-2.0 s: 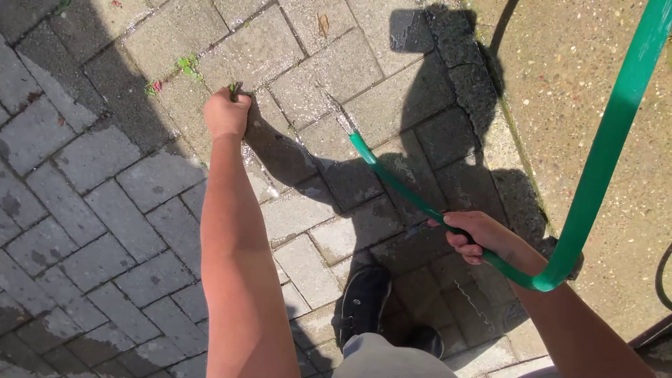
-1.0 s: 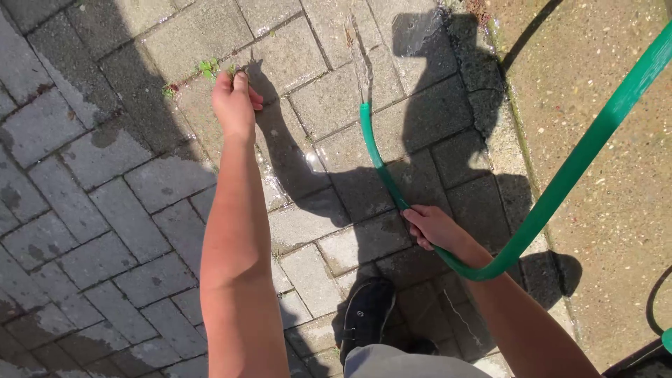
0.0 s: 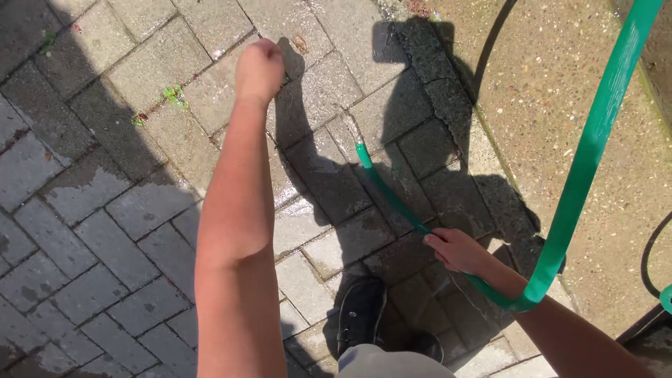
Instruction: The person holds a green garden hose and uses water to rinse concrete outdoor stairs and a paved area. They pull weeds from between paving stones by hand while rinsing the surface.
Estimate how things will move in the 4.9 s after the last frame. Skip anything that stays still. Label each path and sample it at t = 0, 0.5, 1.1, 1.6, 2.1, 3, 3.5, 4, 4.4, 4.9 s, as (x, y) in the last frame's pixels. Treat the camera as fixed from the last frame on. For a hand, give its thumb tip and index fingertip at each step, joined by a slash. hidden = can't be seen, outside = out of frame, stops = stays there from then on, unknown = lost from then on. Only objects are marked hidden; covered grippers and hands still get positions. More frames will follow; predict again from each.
green garden hose: (530, 296) (508, 283) (491, 287) (486, 287) (493, 283) (480, 288) (479, 286) (470, 283) (456, 271) (456, 248)
left hand: (269, 62)/(281, 61) (317, 13)/outside (292, 2)/outside (291, 0)/(297, 10) (293, 13)/(280, 24) (292, 14)/(293, 23) (296, 10)/(295, 6) (302, 13)/(304, 15) (367, 53)/(364, 43) (332, 122)/(330, 111)
right hand: (428, 241)/(426, 252) (414, 222)/(422, 220) (407, 227)/(412, 219) (407, 225)/(412, 218) (408, 223)/(414, 219) (406, 222)/(413, 219) (407, 223)/(414, 220) (405, 222)/(412, 219) (403, 219)/(411, 216) (423, 215)/(434, 220)

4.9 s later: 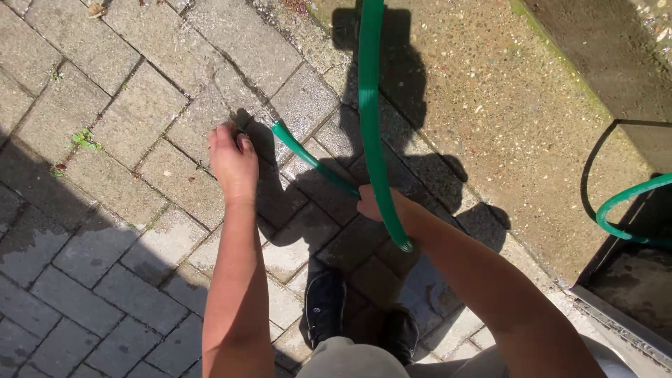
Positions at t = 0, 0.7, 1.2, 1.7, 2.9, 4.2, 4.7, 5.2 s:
green garden hose: (394, 226) (454, 213) (443, 173) (423, 225) (404, 307) (334, 250) (328, 245) (325, 242)
left hand: (241, 136)/(236, 126) (556, 200)/(529, 175) (445, 210)/(444, 175) (424, 242)/(410, 218) (409, 303)/(407, 288) (477, 257)/(469, 254) (474, 257)/(473, 264) (463, 209)/(460, 223)
right hand: (357, 202)/(370, 204) (563, 197)/(566, 200) (534, 141)/(524, 151) (564, 153)/(558, 151) (532, 290)/(516, 304) (497, 302)/(501, 300) (495, 303)/(497, 302) (495, 303)/(496, 302)

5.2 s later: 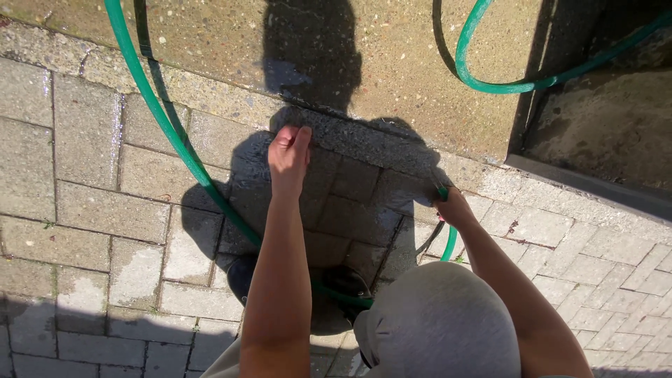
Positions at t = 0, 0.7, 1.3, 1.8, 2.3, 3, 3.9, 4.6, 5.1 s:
green garden hose: (236, 220) (207, 201) (223, 237) (148, 233) (172, 220) (162, 241) (166, 332) outside outside
left hand: (306, 131)/(307, 148) (247, 149)/(246, 150) (197, 189)/(196, 192) (105, 207)/(106, 191) (148, 212)/(141, 200) (150, 218)/(148, 210) (143, 276)/(121, 279) outside outside
right hand: (436, 203)/(440, 202) (370, 177)/(376, 179) (304, 132)/(317, 137) (353, 46)/(351, 65) (338, 8)/(334, 32) (236, 54)/(239, 78) (191, 182)/(197, 193) (191, 250)/(192, 262) (170, 262)/(171, 276)

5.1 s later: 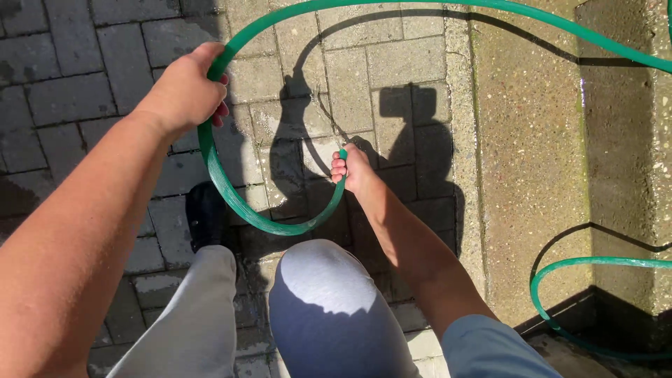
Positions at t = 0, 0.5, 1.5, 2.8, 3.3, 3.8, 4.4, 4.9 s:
green garden hose: (210, 158) (301, 141) (280, 33) (245, 28) stops
left hand: (217, 85)/(226, 46) (264, 167)/(265, 169) (331, 52)/(323, 41) (327, 48)/(326, 52) outside outside outside outside
right hand: (346, 147)/(342, 153) (400, 149)/(411, 157) (352, 125)/(364, 133) (315, 101)/(328, 114) stops

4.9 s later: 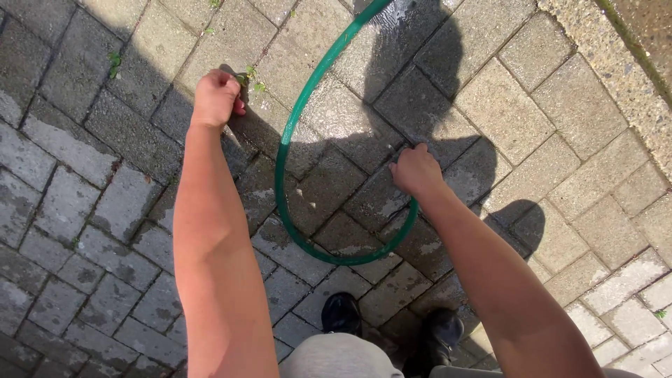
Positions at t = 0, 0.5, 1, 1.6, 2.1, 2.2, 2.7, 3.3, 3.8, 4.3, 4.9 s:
bright green leafy weed: (247, 77) (183, 57) stops
small dark green weed tuft: (217, 117) (217, 117) (217, 117) (217, 117) (217, 117) (217, 117) (217, 117) (214, 112) (212, 109) (163, 110) (143, 97)
left hand: (230, 82)/(234, 83) (256, 59)/(244, 81) (246, 80)/(247, 81) (177, 48)/(182, 51) (259, 88)/(256, 87) (258, 87)/(257, 85) (256, 81)/(252, 83) (231, 115)/(228, 124) (220, 116)/(221, 123) (166, 107)/(169, 112) (267, 86)/(257, 87)

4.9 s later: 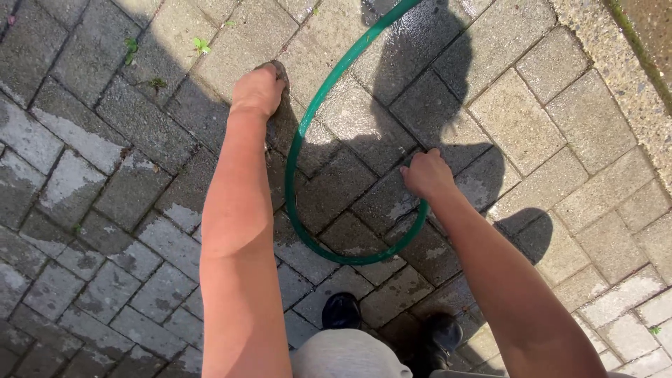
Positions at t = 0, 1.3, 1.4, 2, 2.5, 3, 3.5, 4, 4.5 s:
green garden hose: (293, 155) (293, 160) (294, 161) (295, 167) (297, 171) (300, 174) (302, 172) (298, 170) (296, 171)
tiny weed sprig: hidden hidden hidden hidden hidden hidden (186, 163) (174, 163) (201, 91)
left hand: (283, 81)/(273, 82) (260, 80)/(258, 81) (257, 81)/(255, 83) (204, 142)/(197, 164) (192, 147)/(197, 154) (189, 161)/(193, 175) (189, 163)/(192, 173) (188, 165)/(191, 175) (200, 98)/(191, 94)

